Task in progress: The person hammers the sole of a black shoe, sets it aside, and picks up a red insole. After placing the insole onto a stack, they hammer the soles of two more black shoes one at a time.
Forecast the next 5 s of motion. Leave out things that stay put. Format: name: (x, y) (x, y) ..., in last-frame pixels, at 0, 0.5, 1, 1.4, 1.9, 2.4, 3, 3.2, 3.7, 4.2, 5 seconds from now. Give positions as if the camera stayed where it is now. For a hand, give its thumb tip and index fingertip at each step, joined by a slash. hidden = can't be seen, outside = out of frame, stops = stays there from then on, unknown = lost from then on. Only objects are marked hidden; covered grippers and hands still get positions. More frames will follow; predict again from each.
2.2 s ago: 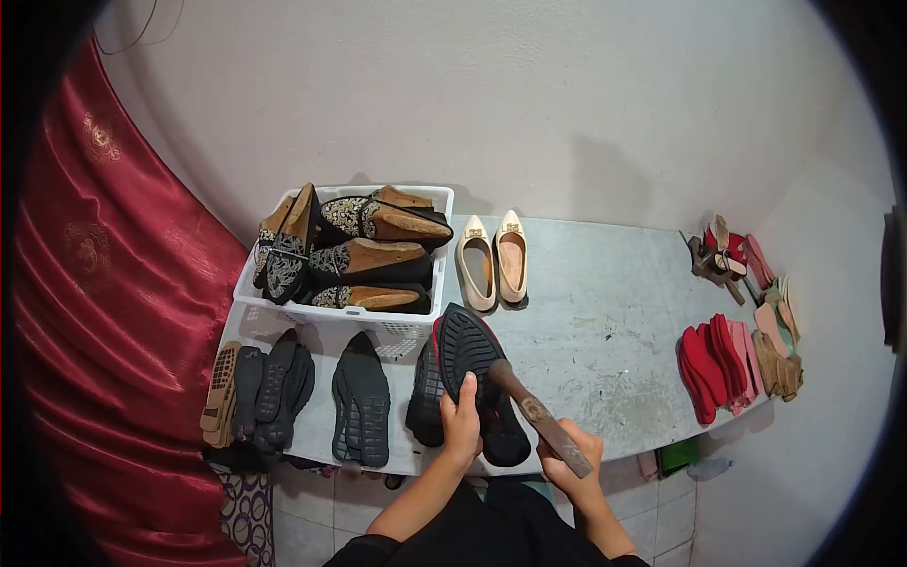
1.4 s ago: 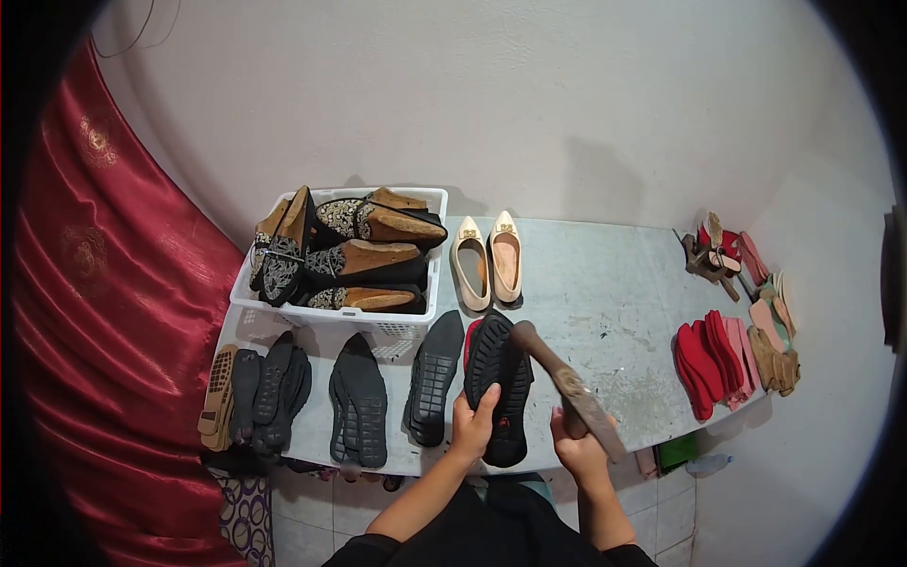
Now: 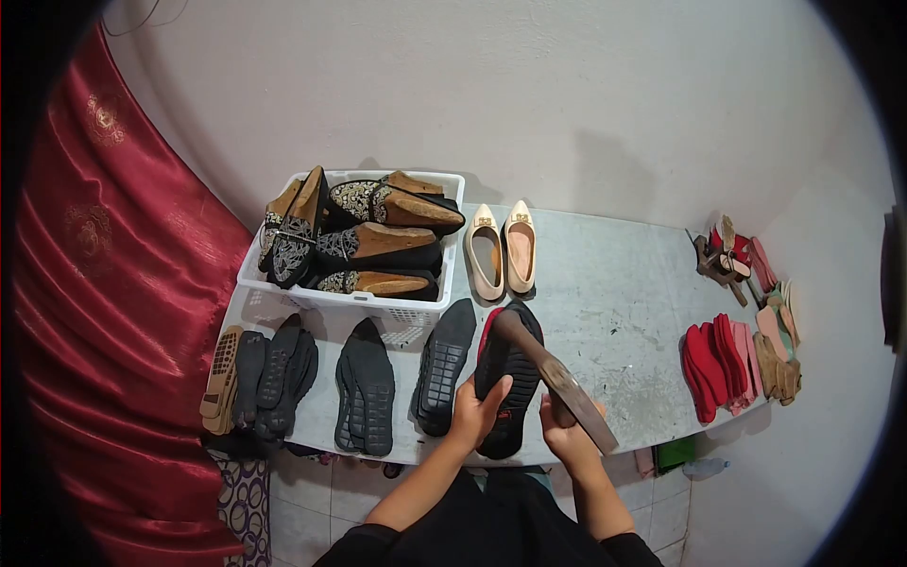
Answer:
hammer with wooden handle: (561, 386) (557, 393) (533, 425) (514, 438) (507, 449) (513, 454) (536, 442) (528, 461) (534, 442) (548, 422) (539, 415)
black sole with red insole attached: (507, 376) (494, 368) (479, 357) (464, 359) (430, 356) (415, 358) (426, 362) (443, 367) (456, 368) (487, 379) (500, 382)
left hand: (505, 378)/(505, 372) (487, 366)/(492, 356) (469, 355)/(477, 346) (442, 347)/(454, 338) (406, 348)/(414, 333) (380, 354)/(400, 336) (402, 357)/(422, 341) (415, 363)/(438, 349) (432, 366)/(447, 355) (472, 378)/(475, 363) (488, 377)/(493, 369)
right hand: (545, 406)/(551, 397) (548, 417)/(553, 410) (539, 441)/(543, 436) (524, 455)/(530, 445) (517, 462)/(529, 453) (530, 467)/(534, 457) (544, 456)/(551, 445) (525, 470)/(538, 456) (531, 455)/(537, 440) (536, 440)/(550, 429) (540, 431)/(545, 427)

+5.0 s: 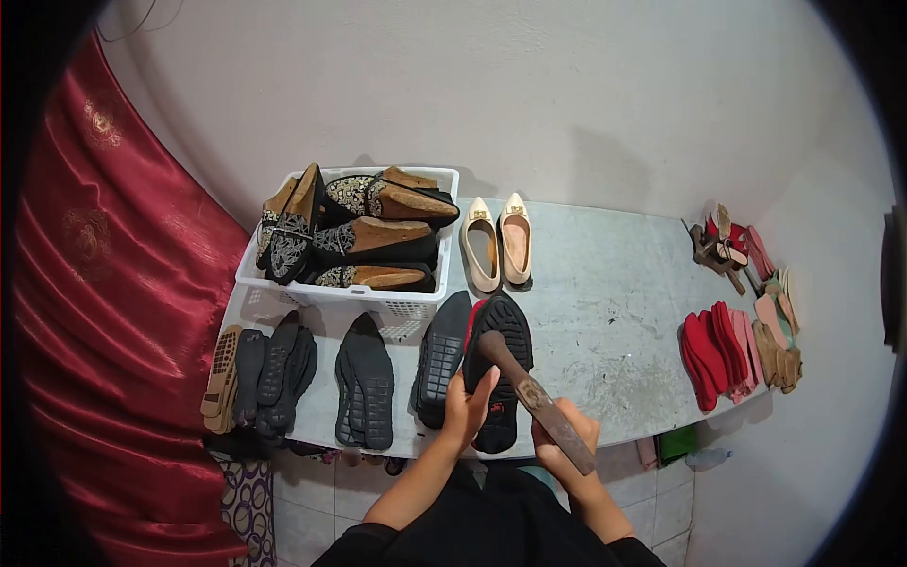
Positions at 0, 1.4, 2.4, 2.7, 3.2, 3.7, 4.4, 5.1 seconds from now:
hammer with wooden handle: (537, 401) (528, 385) (564, 360) (545, 380) (532, 387) (502, 407) (514, 412) (528, 417)
black sole with red insole attached: (497, 370) (492, 359) (488, 358) (473, 353) (456, 344) (437, 345) (410, 344) (403, 345)
left hand: (486, 365)/(490, 357) (480, 359)/(483, 358) (480, 355)/(484, 347) (465, 346)/(471, 339) (442, 333)/(452, 327) (414, 331)/(429, 324) (383, 332)/(395, 321) (370, 336)/(381, 324)
right hand: (539, 417)/(544, 413) (524, 410)/(528, 399) (535, 374)/(543, 365) (527, 398)/(531, 388) (527, 408)/(529, 399) (507, 429)/(515, 415) (521, 433)/(529, 422) (535, 437)/(536, 432)

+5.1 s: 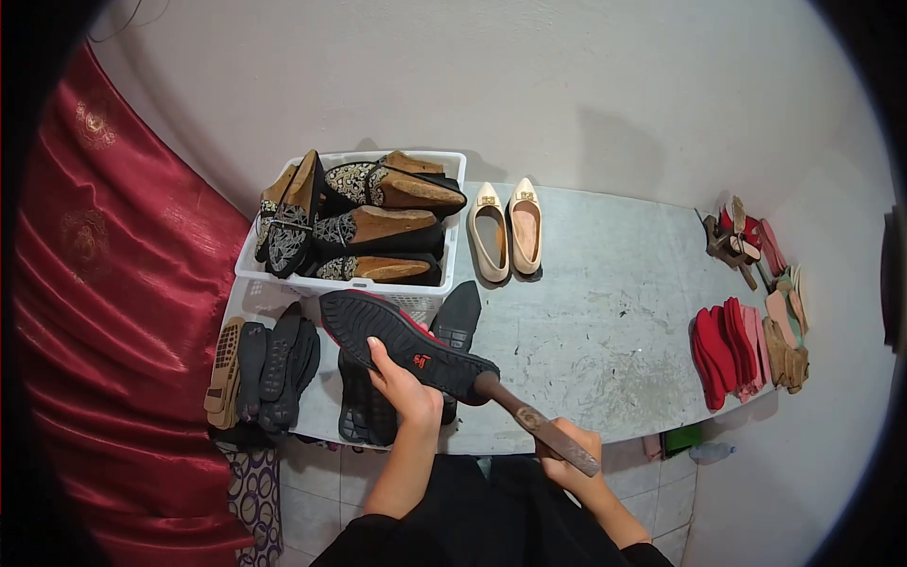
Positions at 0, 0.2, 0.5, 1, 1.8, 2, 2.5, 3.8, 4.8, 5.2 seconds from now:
hammer with wooden handle: (536, 422) (528, 412) (524, 419) (511, 410) (573, 373) (561, 378) (549, 390) stops
black sole with red insole attached: (405, 347) (409, 348) (435, 350) (450, 355) (449, 354) (456, 357) (463, 356) (484, 376) (573, 338) (615, 281)
left hand: (370, 339)/(382, 324) (374, 340)/(386, 324) (416, 343)/(425, 327) (424, 348)/(435, 337) (425, 343)/(438, 330) (431, 345)/(443, 333) (442, 347)/(450, 330) (435, 335)/(445, 324) (524, 285)/(534, 270) (605, 228)/(598, 218)
right hand: (542, 443)/(543, 438) (542, 436)/(543, 427) (536, 437)/(534, 431) (529, 433)/(529, 425) (571, 382)/(586, 384) (562, 391)/(578, 389) (549, 398)/(566, 380) (548, 432)/(532, 421) (614, 398)/(619, 374) (649, 325)/(646, 318)

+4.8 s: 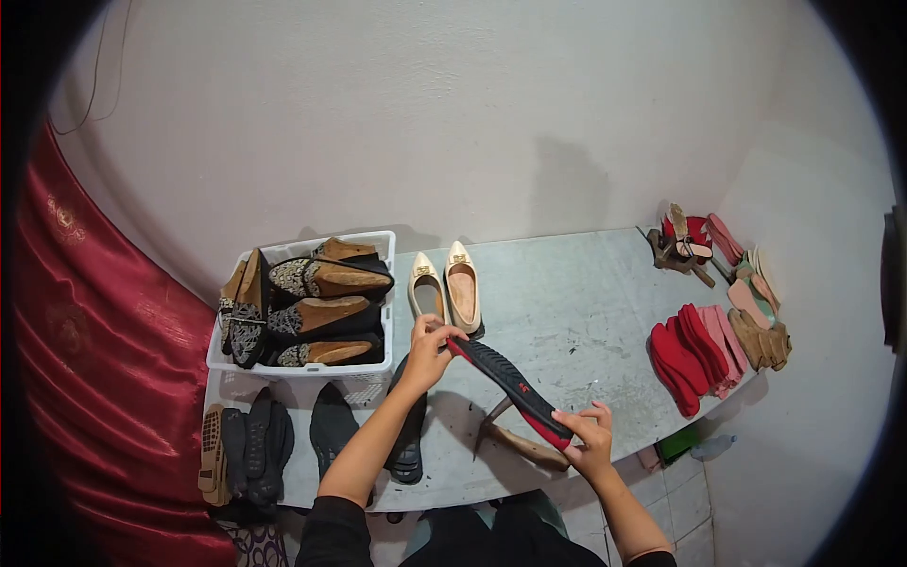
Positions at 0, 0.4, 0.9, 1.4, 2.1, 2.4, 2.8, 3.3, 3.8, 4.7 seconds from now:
black sole with red insole attached: (513, 388) (552, 325) (504, 302) (494, 304) (491, 292) (500, 286) stops
left hand: (454, 350)/(460, 336) (529, 278)/(523, 269) (505, 260)/(500, 250) (492, 265)/(488, 256) (510, 275)/(507, 261) (532, 310)/(524, 287) (520, 382)/(511, 362) (605, 429)/(606, 413) (688, 421)/(690, 409) (696, 402)/(697, 390)
right hand: (557, 439)/(553, 418) (586, 362)/(585, 354) (525, 325)/(524, 330) (511, 319)/(521, 320) (513, 316)/(524, 299) (521, 331)/(542, 311) (562, 395)/(574, 381) (607, 461)/(620, 447) (702, 439)/(713, 426) (712, 360)/(722, 344)

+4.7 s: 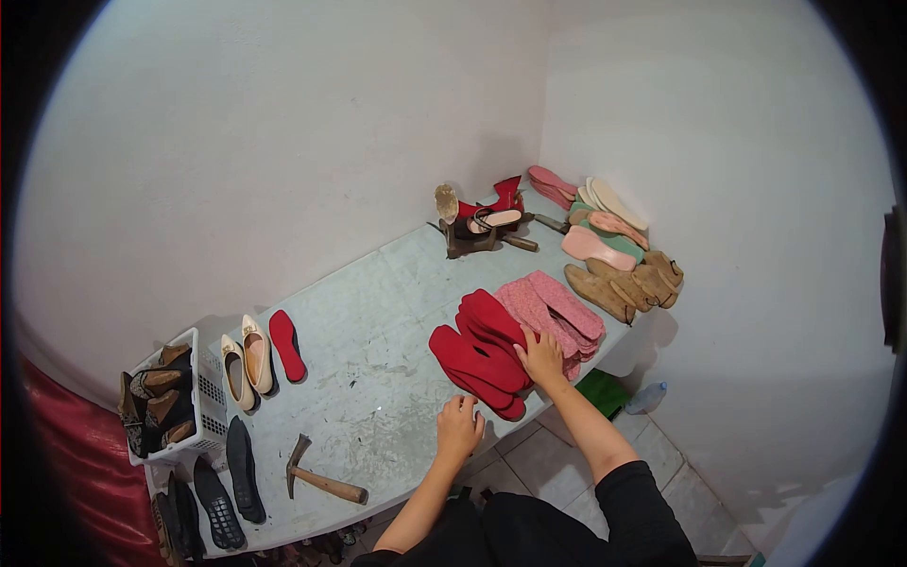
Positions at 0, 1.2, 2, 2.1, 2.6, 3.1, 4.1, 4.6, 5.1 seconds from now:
black rubber outsole: (244, 468) (244, 468) (249, 474) (243, 454) (264, 449) (265, 451) (270, 463) (261, 468) (261, 479)
red insole: (500, 322) (289, 463) (276, 461) (274, 463) (266, 448) (262, 440) hidden hidden hidden
left hand: (480, 414)/(475, 401) (261, 466)/(262, 462) (218, 481)/(221, 468) (216, 480)/(219, 464) (260, 492)/(230, 470) (258, 496)/(222, 470) (249, 484)/(258, 481) (228, 475)/(236, 465) (220, 467)/(230, 466)
right hand: (516, 349)/(525, 325) (277, 472)/(277, 464) (269, 453)/(257, 463) (265, 452)/(253, 457) (259, 450)/(243, 456) (259, 453)/(243, 457) (244, 463)/(248, 466) (231, 466)/(234, 464) (249, 470)/(258, 450)

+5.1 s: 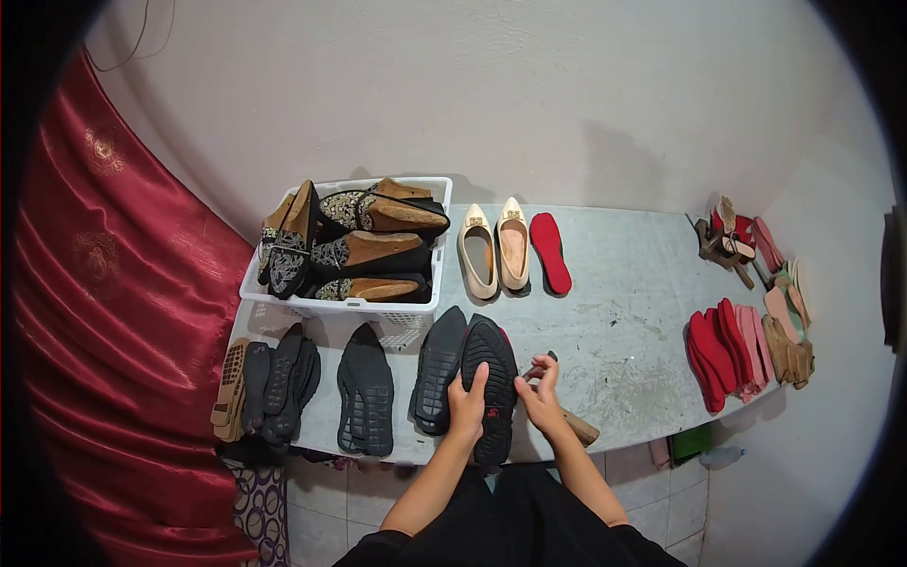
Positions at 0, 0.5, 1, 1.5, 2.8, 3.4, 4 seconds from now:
hammer with wooden handle: (572, 421) (542, 395) (533, 393) (510, 385) (504, 392) (532, 389) (510, 383)
left hand: (483, 365)/(489, 365) (469, 366)/(473, 366) (480, 372)/(477, 372) (474, 376)/(474, 377) (476, 374)/(480, 379) (474, 365)/(472, 369) (469, 369)/(468, 374)
right hand: (515, 379)/(534, 357) (544, 410)/(560, 401) (523, 425)/(535, 405) (504, 422)/(519, 403) stops

